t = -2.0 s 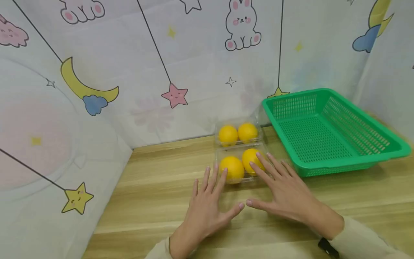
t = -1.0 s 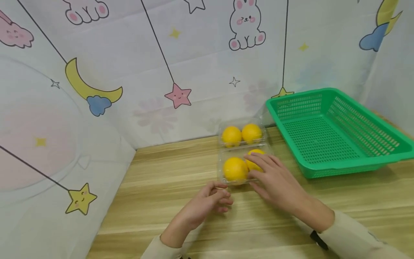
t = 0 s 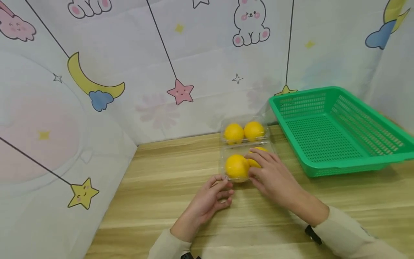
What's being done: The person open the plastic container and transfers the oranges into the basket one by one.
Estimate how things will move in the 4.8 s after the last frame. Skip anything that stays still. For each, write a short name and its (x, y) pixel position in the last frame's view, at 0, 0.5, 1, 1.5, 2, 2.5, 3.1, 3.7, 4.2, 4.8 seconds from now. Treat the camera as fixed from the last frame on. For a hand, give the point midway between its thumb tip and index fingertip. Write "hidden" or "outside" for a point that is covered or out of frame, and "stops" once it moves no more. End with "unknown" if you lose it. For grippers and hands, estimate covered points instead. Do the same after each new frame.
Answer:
left hand: (224, 177) (224, 178) (225, 178) (224, 178) (220, 177) (228, 167) (248, 167) (256, 167) stops
right hand: (246, 178) (246, 177) (246, 177) (245, 174) (247, 176) (255, 166) (265, 164) (274, 164) (275, 172) (275, 172)

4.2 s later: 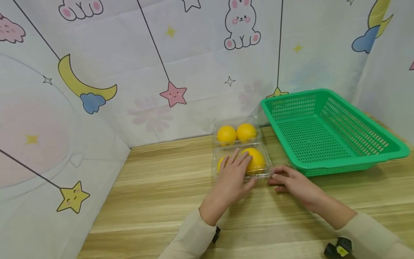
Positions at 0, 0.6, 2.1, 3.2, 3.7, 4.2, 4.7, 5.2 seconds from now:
clear plastic clamshell container: (243, 163) (242, 162) (242, 158) (240, 156) stops
left hand: (249, 167) (250, 167) (240, 150) (222, 187) (221, 193) (223, 194) stops
right hand: (266, 173) (267, 173) (264, 175) (263, 171) (253, 171) (230, 166) (225, 166) (224, 168)

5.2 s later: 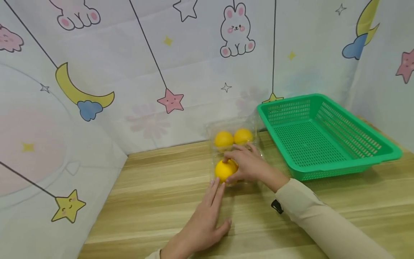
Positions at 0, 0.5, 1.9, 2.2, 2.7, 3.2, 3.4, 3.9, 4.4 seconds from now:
orange: (226, 170) (226, 171) (227, 170) (228, 164) (248, 149) (290, 134) (300, 138) (301, 152) (300, 155)
right hand: (222, 173) (221, 173) (220, 169) (221, 162) (239, 149) (280, 133) (288, 135) (290, 150) (288, 154)

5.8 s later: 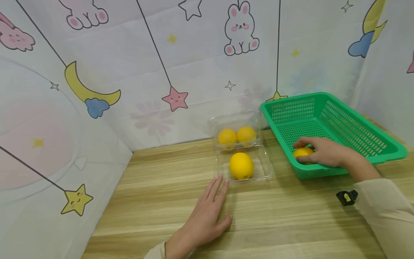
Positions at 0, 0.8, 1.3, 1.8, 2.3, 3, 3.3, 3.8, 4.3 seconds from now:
orange: (241, 165) (241, 165) (241, 165) (241, 165) (241, 165) (241, 164) (242, 161) (250, 144) (275, 128)
right hand: (289, 153) (289, 137) (247, 151) (232, 159) (231, 163) (230, 164) (231, 162) (239, 145) (263, 127)

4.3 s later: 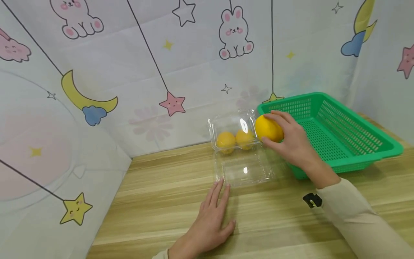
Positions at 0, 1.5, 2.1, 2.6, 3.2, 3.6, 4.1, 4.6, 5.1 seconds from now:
orange: (268, 129) (289, 132) (288, 136) (289, 139) stops
left hand: (228, 200) (228, 201) (228, 201) (227, 200) (227, 199) (226, 198) (227, 199) (228, 196) (222, 192)
right hand: (259, 129) (281, 127) (281, 130) (283, 134) (282, 135) (283, 135) (284, 131) (285, 112) (244, 168)

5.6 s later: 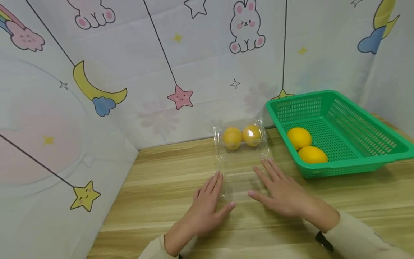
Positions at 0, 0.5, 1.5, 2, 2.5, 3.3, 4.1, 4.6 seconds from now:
clear plastic clamshell container: (246, 163) (243, 159) (217, 156) (205, 155) (198, 151) (192, 148) stops
left hand: (225, 185) (219, 180) (199, 176) (188, 174) (181, 170) (172, 164) (182, 159) (220, 156)
right hand: (246, 177) (240, 173) (219, 170) (208, 169) (201, 166) (194, 160) (216, 147) (236, 138)

